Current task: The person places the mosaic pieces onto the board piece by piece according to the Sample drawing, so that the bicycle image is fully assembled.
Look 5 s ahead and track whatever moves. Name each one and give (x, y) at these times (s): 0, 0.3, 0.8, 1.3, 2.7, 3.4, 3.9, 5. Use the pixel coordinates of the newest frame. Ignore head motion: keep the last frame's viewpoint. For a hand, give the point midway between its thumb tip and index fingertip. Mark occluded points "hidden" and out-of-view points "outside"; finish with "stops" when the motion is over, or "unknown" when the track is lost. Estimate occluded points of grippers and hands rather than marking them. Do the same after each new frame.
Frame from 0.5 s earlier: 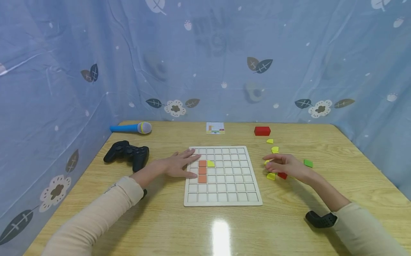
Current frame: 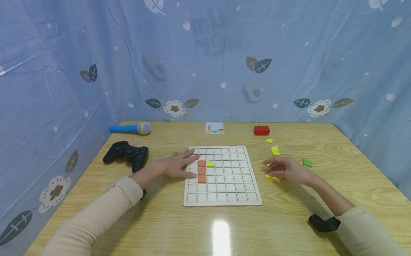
yellow quarter-circle tile: (270, 177) (268, 178) (266, 180) (263, 180) (250, 170) (226, 179) (213, 185) (199, 192)
right hand: (268, 170) (269, 176) (265, 180) (262, 180) (251, 172) (225, 182) (214, 185) (200, 193)

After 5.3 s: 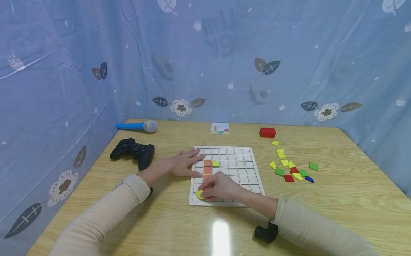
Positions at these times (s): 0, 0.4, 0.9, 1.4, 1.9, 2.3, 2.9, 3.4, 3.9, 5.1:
right hand: (201, 195) (199, 196) (198, 189) (197, 183) (221, 179) (244, 175) (272, 168) (293, 161) (304, 163) (297, 177)

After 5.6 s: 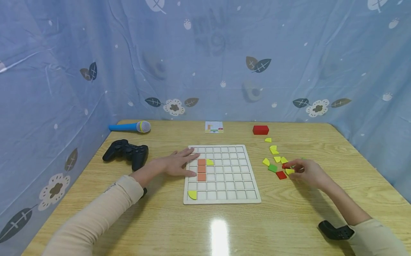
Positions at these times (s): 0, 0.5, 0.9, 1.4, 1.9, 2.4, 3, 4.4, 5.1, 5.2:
yellow quarter-circle tile: (290, 171) (274, 165) (253, 168) (228, 173) (212, 179) (199, 183) (193, 186) stops
right hand: (289, 172) (273, 167) (253, 168) (230, 172) (213, 178) (200, 183) (194, 185) (190, 178) stops

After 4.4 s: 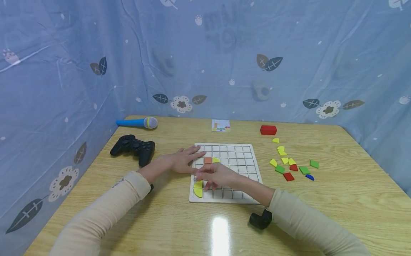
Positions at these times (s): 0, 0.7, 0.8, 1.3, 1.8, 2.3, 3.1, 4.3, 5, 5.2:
yellow quarter-circle tile: (274, 162) (274, 162) (274, 162) (274, 162) (274, 162) (274, 162) (274, 162) (270, 156) (249, 169) (242, 175)
right hand: (197, 177) (196, 176) (196, 176) (202, 170) (233, 159) (262, 149) (274, 154) (272, 157) (252, 168) (245, 174)

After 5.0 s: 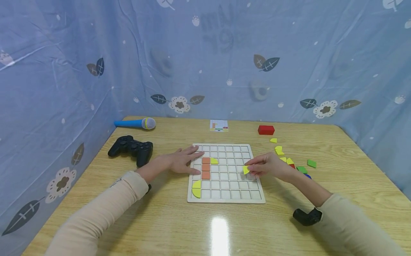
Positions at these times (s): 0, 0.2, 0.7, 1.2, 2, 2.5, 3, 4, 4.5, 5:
yellow quarter-circle tile: (247, 169) (240, 175) (222, 187) (209, 192) (205, 192) stops
right hand: (250, 168) (243, 174) (225, 185) (211, 190) (205, 189) (217, 181) (237, 173) (283, 148) (291, 154) (289, 158)

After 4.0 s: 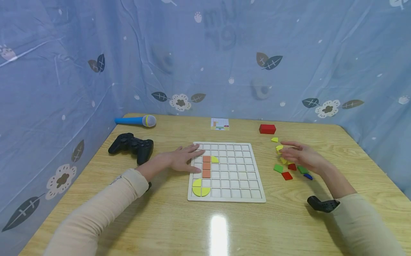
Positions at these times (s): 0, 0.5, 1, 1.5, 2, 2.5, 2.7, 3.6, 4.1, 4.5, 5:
yellow quarter-circle tile: (291, 160) (291, 160) (288, 160) (285, 159) (287, 158) (289, 155) (285, 155) (250, 166) (228, 175) (216, 179) (209, 181)
right hand: (285, 147) (292, 153) (290, 158) (286, 157) (287, 158) (289, 157) (286, 157) (251, 167) (229, 176) (215, 179) (208, 183)

